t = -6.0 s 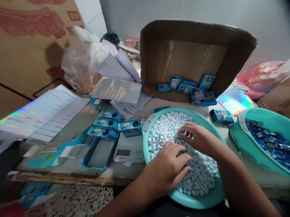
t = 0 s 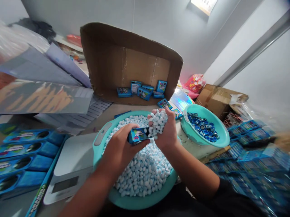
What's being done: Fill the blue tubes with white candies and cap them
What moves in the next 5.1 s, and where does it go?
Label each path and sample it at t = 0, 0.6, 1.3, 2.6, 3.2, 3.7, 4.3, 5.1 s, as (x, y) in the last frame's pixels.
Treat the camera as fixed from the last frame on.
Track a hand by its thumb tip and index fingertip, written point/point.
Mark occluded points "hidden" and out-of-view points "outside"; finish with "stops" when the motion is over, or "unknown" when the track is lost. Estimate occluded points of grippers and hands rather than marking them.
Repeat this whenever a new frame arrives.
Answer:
handful of white candies: (158, 122) (156, 125) (155, 122) (153, 122) (152, 127) (152, 127) hidden hidden
left hand: (149, 139)/(140, 128) (148, 140)/(139, 129) (146, 141)/(142, 128) (143, 141)/(147, 134) (144, 141)/(146, 131) (143, 140)/(140, 125) (144, 140)/(141, 128) (145, 143)/(143, 130)
right hand: (166, 106)/(161, 112) (164, 109)/(160, 117) (161, 107)/(157, 114) (161, 109)/(157, 116) (159, 113)/(156, 121) (156, 119)/(152, 123) (155, 127)/(144, 124) (149, 133)/(144, 135)

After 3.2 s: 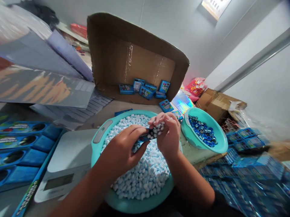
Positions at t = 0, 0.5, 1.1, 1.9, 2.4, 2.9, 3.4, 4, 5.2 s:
blue candy container: (143, 138) (140, 137) (139, 137) (139, 139) (139, 137) (141, 136) (141, 136) (142, 137) (135, 134)
handful of white candies: hidden hidden hidden hidden hidden hidden (148, 150) (166, 120) hidden
left hand: (146, 143)/(149, 133) (145, 141)/(143, 126) (146, 142)/(144, 129) (147, 144)/(145, 131) (146, 143)/(143, 129) (147, 141)/(142, 129) (146, 142)/(143, 129) (147, 142)/(143, 129) (141, 139)/(139, 126)
right hand: (165, 116)/(161, 123) (162, 121)/(157, 125) (160, 130)/(149, 126) (152, 135)/(147, 136) (150, 133)/(150, 131) (146, 158)/(148, 137) (148, 154)/(147, 152) (163, 115)/(159, 117) (149, 131)/(146, 129)

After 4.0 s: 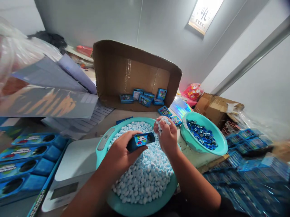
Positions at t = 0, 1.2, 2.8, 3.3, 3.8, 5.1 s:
blue candy container: (141, 141) (136, 139) hidden (72, 156) (72, 156) hidden
right hand: (160, 120)/(156, 122) (148, 135)/(145, 133) (146, 138)/(141, 142) (144, 155)/(140, 151) (147, 144)/(146, 143) (142, 148)/(143, 150)

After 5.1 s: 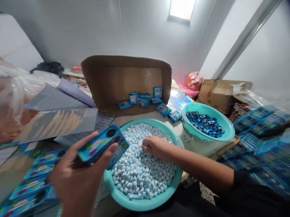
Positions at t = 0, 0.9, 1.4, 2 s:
right hand: (144, 148)/(146, 150) (151, 115)/(148, 119) (149, 119)/(147, 122) (148, 122)/(147, 127)

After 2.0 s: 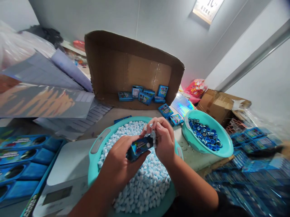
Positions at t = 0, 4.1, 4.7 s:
blue candy container: (140, 147) hidden outside
right hand: (156, 124)/(153, 131) (109, 208)/(90, 203) (111, 206)/(92, 206)

